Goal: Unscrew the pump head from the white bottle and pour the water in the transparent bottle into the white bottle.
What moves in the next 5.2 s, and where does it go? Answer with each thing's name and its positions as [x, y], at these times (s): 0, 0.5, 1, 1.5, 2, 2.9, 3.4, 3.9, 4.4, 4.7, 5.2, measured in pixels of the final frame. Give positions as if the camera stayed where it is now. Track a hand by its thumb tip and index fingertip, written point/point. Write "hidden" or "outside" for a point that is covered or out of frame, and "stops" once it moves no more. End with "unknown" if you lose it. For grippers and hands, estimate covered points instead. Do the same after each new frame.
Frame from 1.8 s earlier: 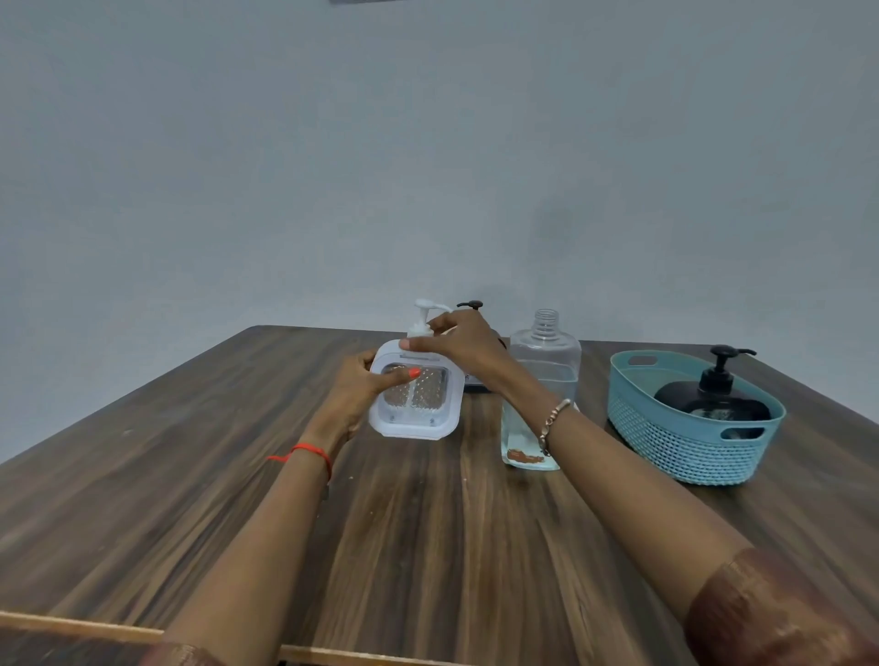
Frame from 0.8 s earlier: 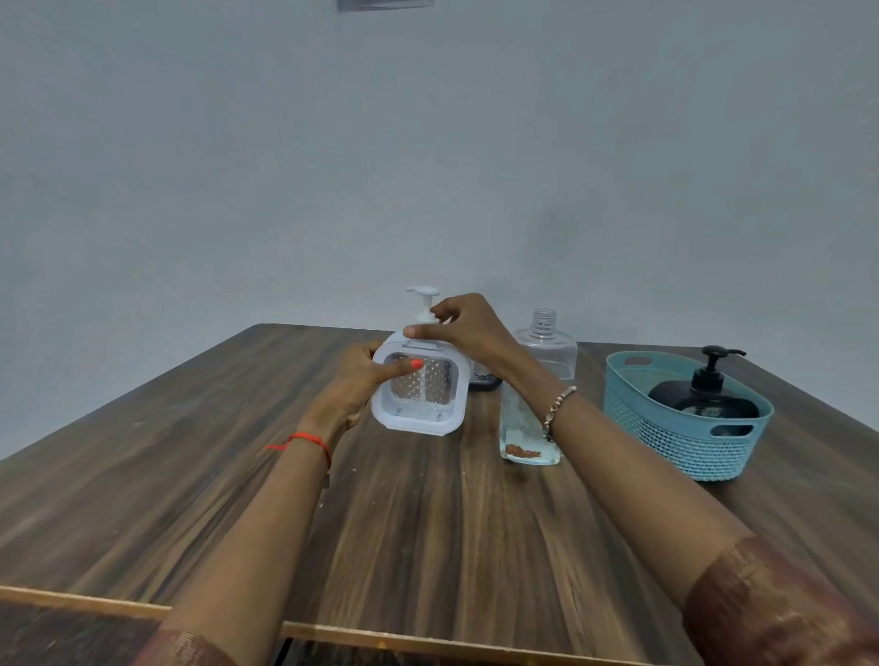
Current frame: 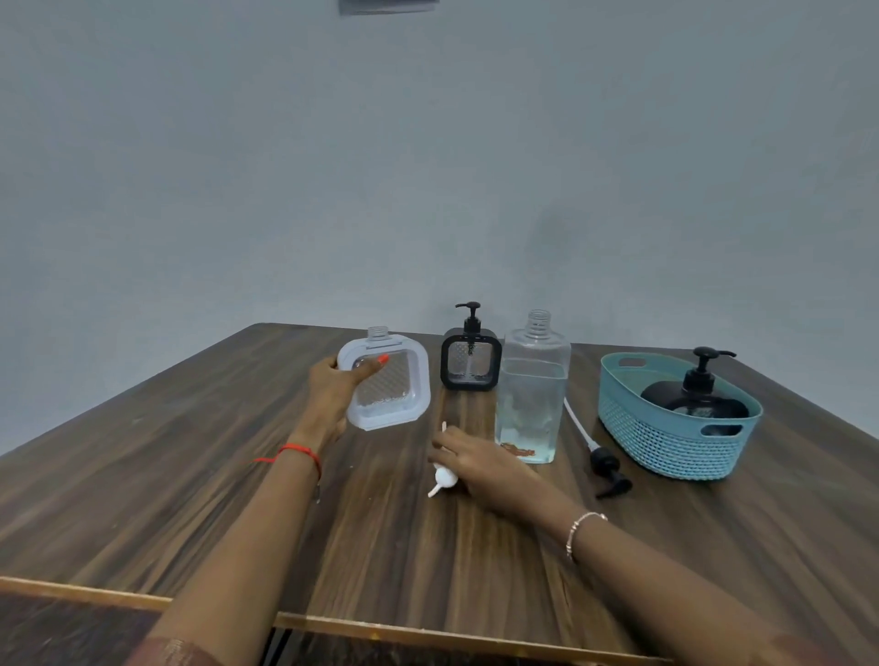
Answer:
white square dispenser bottle: [385, 382] [433, 370] [444, 369] [443, 366] [447, 370] [463, 373] [466, 375] [462, 377] [459, 379] stops
large transparent bottle: [532, 391] [532, 391] [532, 392] [547, 354] [551, 352] [575, 355] [580, 349] [576, 347] stops
left hand: [385, 360]/[373, 355] [425, 354]/[428, 346] [441, 355]/[430, 345] [457, 357]/[421, 342] [460, 363]/[423, 349] [477, 373]/[442, 361] [480, 373]/[443, 361] [476, 376]/[438, 362] [473, 378]/[435, 364] stops
right hand: [453, 462]/[434, 456] [535, 357]/[586, 321] [505, 376]/[535, 348] [513, 362]/[532, 304] [526, 361]/[524, 304] [546, 357]/[530, 306] [554, 352]/[530, 303] [551, 352]/[524, 303] [550, 354]/[521, 304] stops

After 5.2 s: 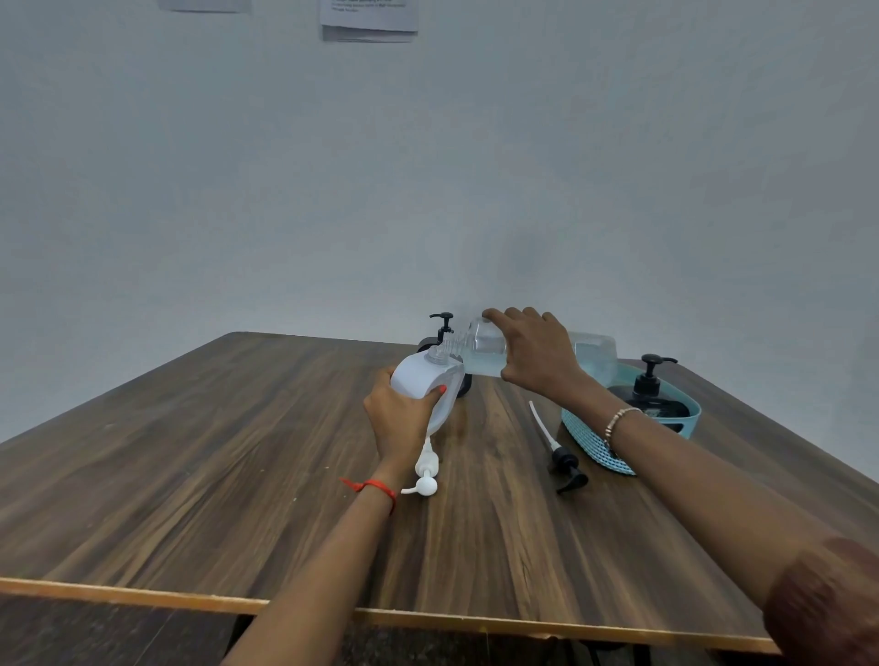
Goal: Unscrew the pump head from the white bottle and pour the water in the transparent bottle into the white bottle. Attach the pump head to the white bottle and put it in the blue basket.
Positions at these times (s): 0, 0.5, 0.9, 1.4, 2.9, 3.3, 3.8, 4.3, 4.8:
white square dispenser bottle: [429, 384] [427, 385] [426, 386] [424, 389] [408, 398] [396, 395] [393, 400] [427, 397] [445, 393]
white pump head: [427, 464] [427, 464] [427, 464] [427, 464] [427, 464] [427, 464] [441, 407] [480, 275] [453, 322]
large transparent bottle: [533, 353] [530, 351] [530, 350] [526, 353] [512, 398] [532, 406] stops
left hand: [442, 382]/[406, 370] [439, 380]/[405, 371] [438, 381]/[405, 372] [437, 385]/[402, 374] [412, 383]/[391, 372] [399, 380]/[376, 369] [398, 383]/[374, 373] [433, 380]/[408, 369] [446, 373]/[429, 357]
right hand: [511, 355]/[485, 310] [510, 353]/[483, 311] [509, 354]/[482, 312] [507, 358]/[481, 314] [494, 384]/[522, 334] [453, 452]/[414, 439] [435, 425]/[429, 409] [459, 279]/[479, 299] [433, 333]/[477, 358]

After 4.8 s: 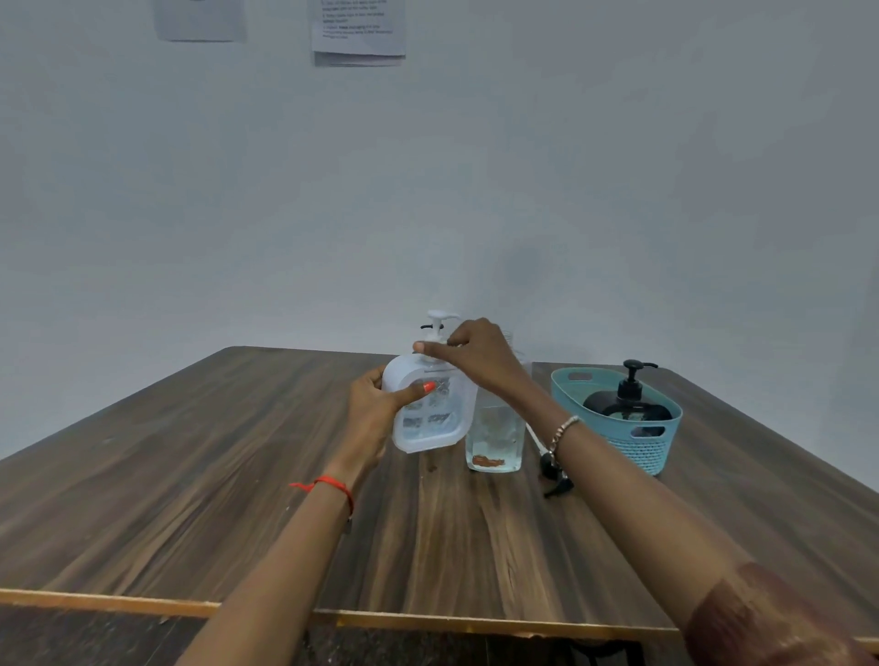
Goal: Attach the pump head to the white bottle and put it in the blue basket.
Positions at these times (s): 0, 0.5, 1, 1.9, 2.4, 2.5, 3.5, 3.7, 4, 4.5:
white square dispenser bottle: [430, 402] [439, 394] [457, 393] [477, 393] [483, 405] [488, 410] [603, 321] [604, 325] [600, 365] [599, 386]
white pump head: [435, 334] [440, 328] [464, 325] [484, 323] [497, 333] [503, 336] [612, 267] [609, 275] [604, 321] [608, 360]
left hand: [431, 382]/[415, 368] [435, 372]/[423, 361] [454, 378]/[443, 360] [476, 376]/[465, 357] [495, 385]/[467, 367] [498, 388]/[474, 368] [607, 296]/[590, 282] [606, 302]/[591, 290] [599, 348]/[587, 340] [602, 385]/[589, 389]
right hand: [418, 344]/[460, 368] [444, 340]/[447, 323] [438, 344]/[453, 348] [461, 339]/[473, 334] [473, 335]/[495, 348] [478, 339]/[500, 351] [630, 316]/[628, 287] [629, 319]/[627, 292] [630, 364]/[623, 336] [640, 392]/[627, 379]

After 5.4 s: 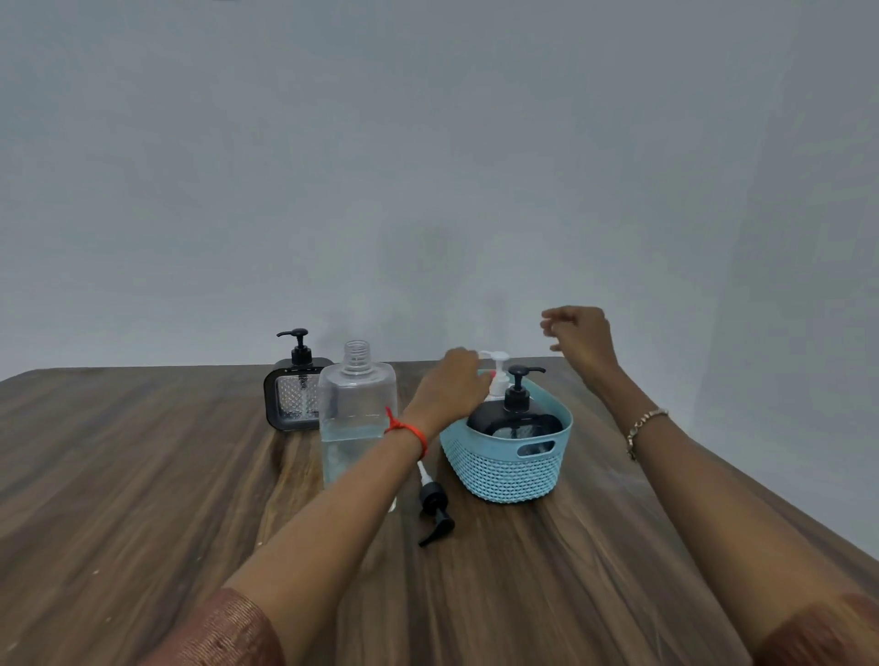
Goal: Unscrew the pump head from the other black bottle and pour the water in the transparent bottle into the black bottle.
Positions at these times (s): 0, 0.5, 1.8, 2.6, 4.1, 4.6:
white square dispenser bottle: [494, 394] [477, 402] stops
black square dispenser bottle: [295, 395] [295, 395] [287, 400] [214, 461] [208, 490] [194, 487]
black pump head: [301, 350] [301, 350] [301, 350] [235, 384] [218, 398] [208, 395]
left hand: [489, 367]/[473, 366] [289, 264]/[291, 260] [276, 398]/[269, 381] [224, 440]/[211, 420] [209, 475]/[204, 438] [196, 474]/[192, 434]
right hand: [559, 329]/[541, 318] [322, 222]/[317, 217] [289, 402]/[326, 378] [221, 416]/[255, 409] [178, 433]/[215, 403] [208, 423]/[200, 395]

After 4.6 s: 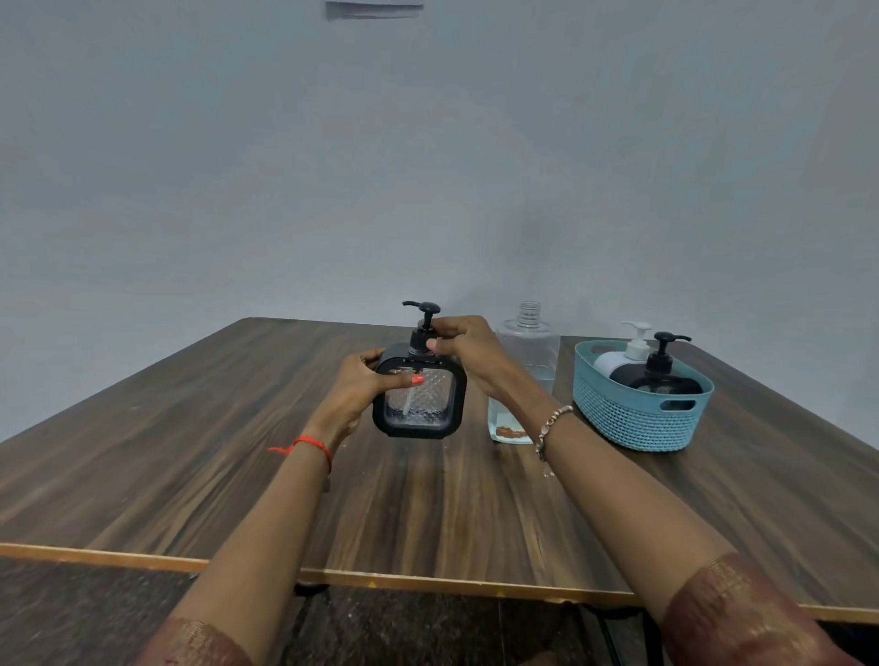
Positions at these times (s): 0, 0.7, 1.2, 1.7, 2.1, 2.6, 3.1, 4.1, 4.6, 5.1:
large transparent bottle: [525, 368] [525, 368] [525, 368] [522, 377] [544, 315] [561, 322] [571, 327] [579, 329] stops
black square dispenser bottle: [419, 393] [375, 385] [427, 367] [448, 352] [443, 346] [448, 343] [458, 349] [469, 356] stops
black pump head: [424, 331] [451, 411] [455, 446] stops
left hand: [420, 384]/[411, 358] [382, 368]/[363, 356] [431, 354]/[411, 338] [456, 342]/[431, 323] [455, 333]/[423, 314] [461, 335]/[423, 312] [471, 342]/[434, 318] [483, 350]/[446, 324] [485, 352]/[447, 328] [485, 355]/[445, 333]
right hand: [430, 349]/[420, 331] [467, 418]/[446, 401] [541, 365]/[553, 339] [500, 359]/[521, 345] [504, 299]/[538, 264] [517, 332]/[525, 275] [526, 336]/[525, 280] [536, 340]/[528, 286] stops

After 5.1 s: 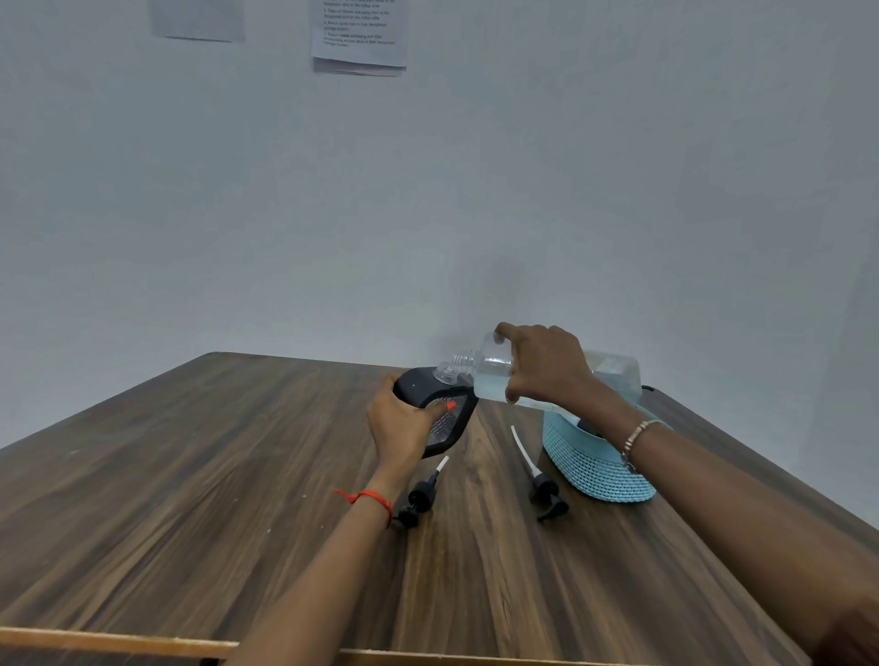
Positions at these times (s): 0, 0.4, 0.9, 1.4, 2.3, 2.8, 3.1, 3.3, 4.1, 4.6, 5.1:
large transparent bottle: [548, 376] [544, 377] [541, 378] [542, 379] [544, 382] [550, 386] [555, 390] [556, 391] [559, 398] [561, 399] [537, 406]
black square dispenser bottle: [438, 409] [434, 411] [431, 412] [432, 415] [432, 421] [435, 426] [439, 432] [441, 432] [443, 438] stops
left hand: [453, 403]/[414, 379] [450, 406]/[412, 382] [448, 408]/[410, 384] [449, 411]/[410, 386] [452, 415]/[412, 393] [455, 416]/[415, 395] [460, 420]/[419, 398] [459, 421]/[419, 400] [462, 430]/[421, 405] [463, 428]/[423, 402] [464, 430]/[427, 409]
right hand: [505, 392]/[494, 334] [503, 394]/[490, 337] [501, 394]/[488, 338] [498, 397]/[486, 338] [504, 402]/[489, 343] [506, 408]/[494, 346] [510, 409]/[499, 349] [513, 414]/[501, 353] [514, 420]/[503, 360] [515, 423]/[506, 362] [489, 407]/[503, 353]

